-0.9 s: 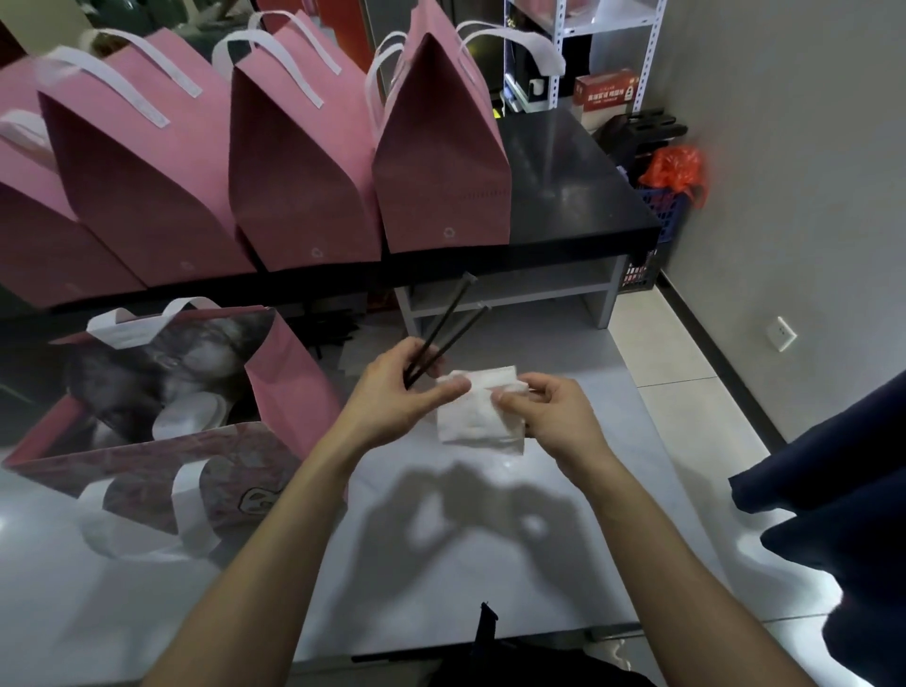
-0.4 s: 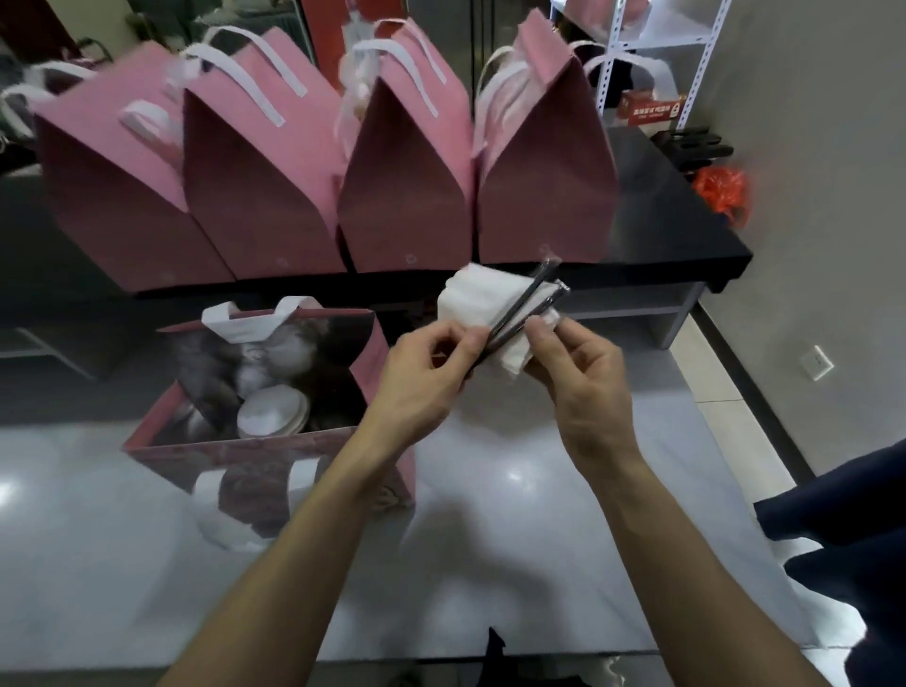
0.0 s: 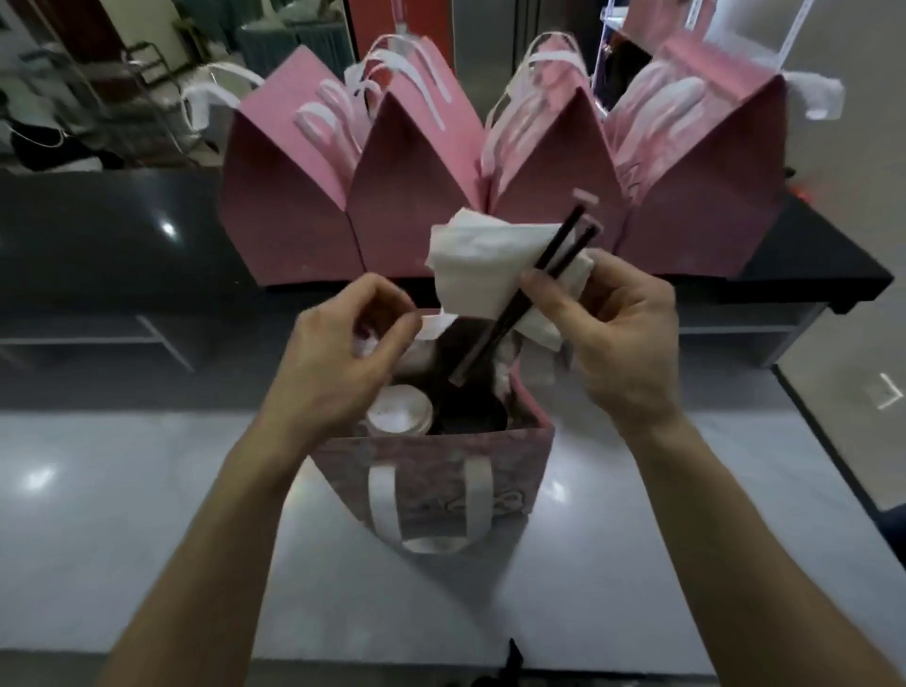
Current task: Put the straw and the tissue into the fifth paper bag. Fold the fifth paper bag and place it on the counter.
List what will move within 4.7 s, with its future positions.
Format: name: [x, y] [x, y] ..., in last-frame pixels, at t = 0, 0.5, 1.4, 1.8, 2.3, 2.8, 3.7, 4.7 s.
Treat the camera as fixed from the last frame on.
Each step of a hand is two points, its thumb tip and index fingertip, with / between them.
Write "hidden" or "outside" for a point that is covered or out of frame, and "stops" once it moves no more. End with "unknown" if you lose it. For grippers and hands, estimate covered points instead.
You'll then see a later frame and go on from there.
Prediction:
left hand: [419, 319]/[414, 315] [364, 409]/[355, 347] [344, 405]/[333, 346] [351, 382]/[348, 364] [360, 386]/[346, 374] [359, 393]/[352, 383] [429, 409]/[419, 391] [371, 396]/[375, 389]
right hand: [530, 280]/[529, 267] [418, 398]/[426, 368] [502, 405]/[510, 352] [503, 407]/[522, 360] [499, 400]/[515, 365] [514, 396]/[525, 394] [425, 404]/[445, 395] [497, 411]/[506, 407]

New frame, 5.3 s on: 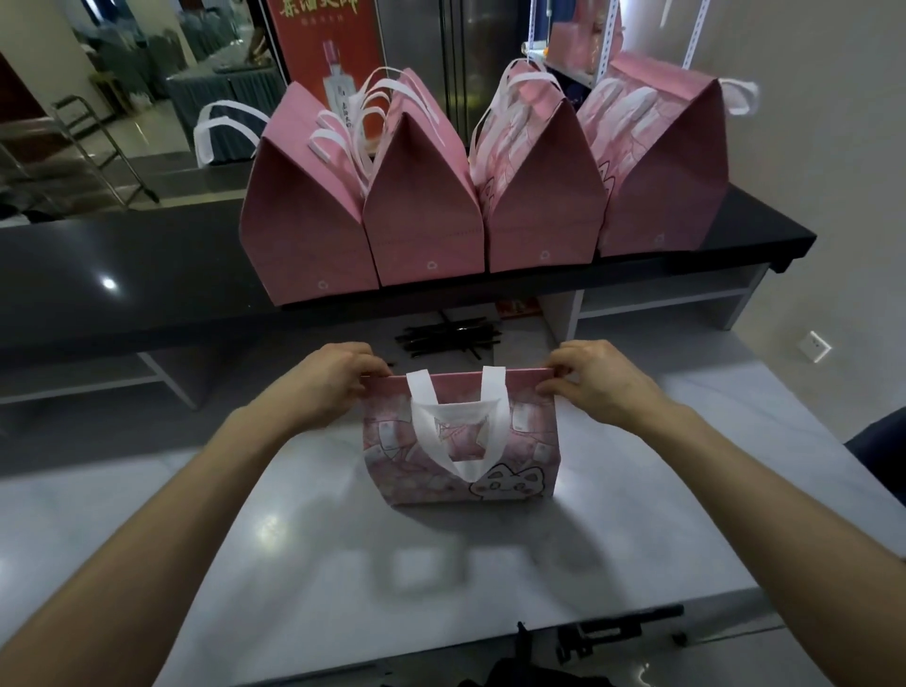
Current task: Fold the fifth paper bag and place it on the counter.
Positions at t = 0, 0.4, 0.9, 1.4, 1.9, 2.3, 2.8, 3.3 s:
pink paper bag with white handles: [462, 435] [450, 455] [454, 456] [356, 472] [37, 358] [87, 237] [142, 239] [185, 222]
left hand: [366, 387]/[386, 375] [370, 376]/[362, 364] [464, 590]/[399, 469] [364, 586]/[309, 474] [74, 486]/outside [99, 325]/[29, 213] [148, 303]/[84, 215] [184, 291]/[112, 201]
right hand: [538, 381]/[542, 380] [479, 494]/[511, 487] [490, 565]/[500, 426] [386, 586]/[407, 446] [94, 479]/[98, 318] [127, 324]/[143, 200] [244, 384]/[281, 339] [276, 426]/[302, 384]

